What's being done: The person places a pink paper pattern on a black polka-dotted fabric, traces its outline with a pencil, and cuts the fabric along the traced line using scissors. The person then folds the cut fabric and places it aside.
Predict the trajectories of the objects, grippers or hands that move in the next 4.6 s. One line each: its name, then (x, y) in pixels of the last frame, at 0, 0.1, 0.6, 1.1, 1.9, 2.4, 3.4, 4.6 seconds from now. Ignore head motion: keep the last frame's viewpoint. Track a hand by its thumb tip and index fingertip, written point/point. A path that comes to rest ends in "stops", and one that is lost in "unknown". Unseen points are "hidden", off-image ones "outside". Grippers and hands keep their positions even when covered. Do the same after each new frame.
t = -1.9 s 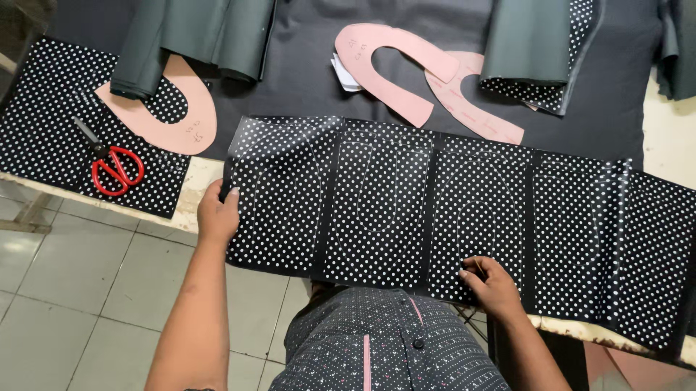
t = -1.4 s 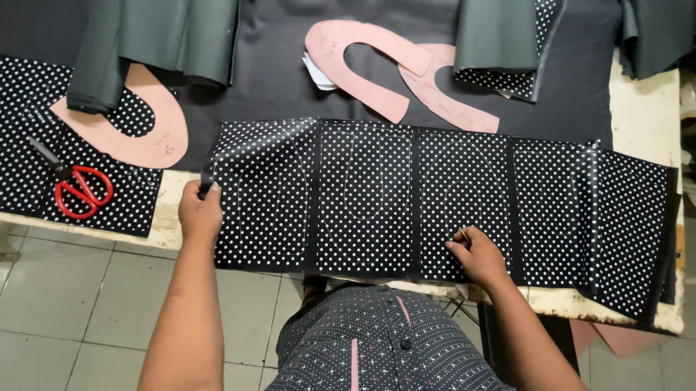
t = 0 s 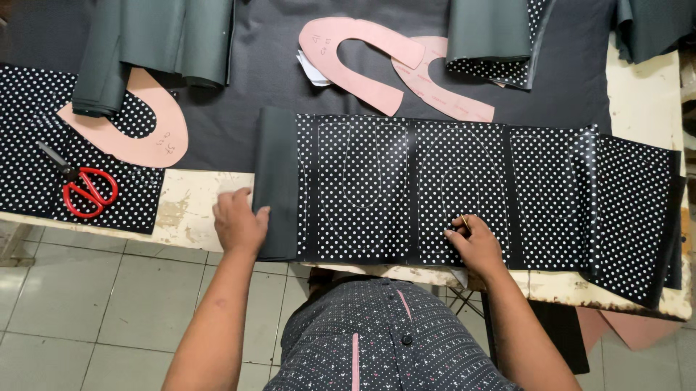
long polka-dot fabric strip with gray-green backing: (457, 198) (456, 196) (459, 201) (474, 201) (464, 210) (428, 222) (376, 197) (433, 199)
thin yellow marking pen: (465, 223) (465, 222) (436, 225) (455, 228) (475, 229) (490, 227) hidden (524, 239)
left hand: (265, 208)/(246, 189) (272, 210)/(242, 198) (263, 217)/(255, 189) (307, 216)/(283, 199) (296, 206)/(287, 196) (343, 263)/(338, 234) (317, 229)/(293, 200) (400, 232)/(383, 200)
right hand: (447, 234)/(456, 227) (447, 234)/(455, 226) (429, 239)/(443, 221) (434, 238)/(441, 223) (446, 236)/(457, 220) (461, 244)/(486, 221) (437, 240)/(443, 217) (478, 242)/(499, 226)

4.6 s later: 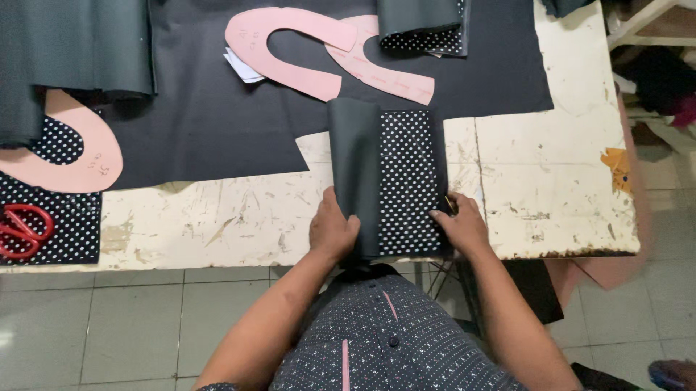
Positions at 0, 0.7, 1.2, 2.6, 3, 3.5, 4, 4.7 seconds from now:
long polka-dot fabric strip with gray-green backing: (386, 179) (390, 199) (302, 113) (71, 39) stops
thin yellow marking pen: (450, 202) (454, 232) (292, 220) (8, 30) outside hidden hidden hidden
left hand: (353, 217)/(333, 188) (374, 231)/(359, 204) (213, 169)/(211, 151) outside outside unknown
right hand: (433, 213)/(453, 195) (423, 224)/(428, 218) (355, 223)/(361, 221) (173, 76)/(182, 53) (144, 201)/(137, 191) (123, 187)/(131, 186) outside outside

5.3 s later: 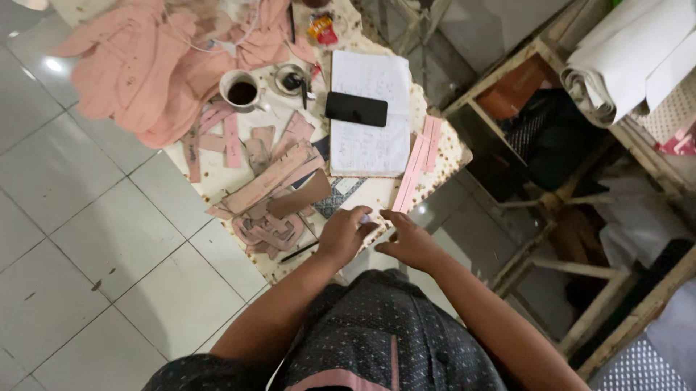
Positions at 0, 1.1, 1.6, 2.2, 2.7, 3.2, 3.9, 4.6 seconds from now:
small glue bottle with red label: (368, 219) (403, 234) (405, 240) (416, 272) (433, 343) outside outside outside
bunch of pinkish-brown pattern strips: (277, 182) (286, 196) (284, 195) (295, 196) (290, 196) (290, 196) hidden hidden
left hand: (376, 225)/(371, 210) (309, 228)/(297, 196) (292, 218)/(294, 191) (274, 209)/(261, 181) (286, 315)/(257, 297) outside outside outside
right hand: (378, 248)/(383, 211) (376, 237)/(389, 217) (382, 249)/(396, 228) (395, 280)/(410, 263) (410, 365)/(429, 343) outside outside outside

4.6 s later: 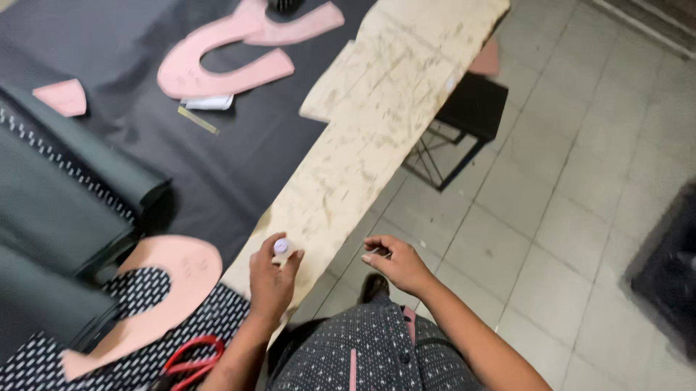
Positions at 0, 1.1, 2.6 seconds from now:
small glue bottle with red label: (282, 249) (323, 176) (327, 160)
left hand: (299, 254)/(283, 237) (330, 162)/(311, 173) (330, 151)/(317, 161)
right hand: (366, 259)/(367, 244) outside (326, 3)/(329, 4)

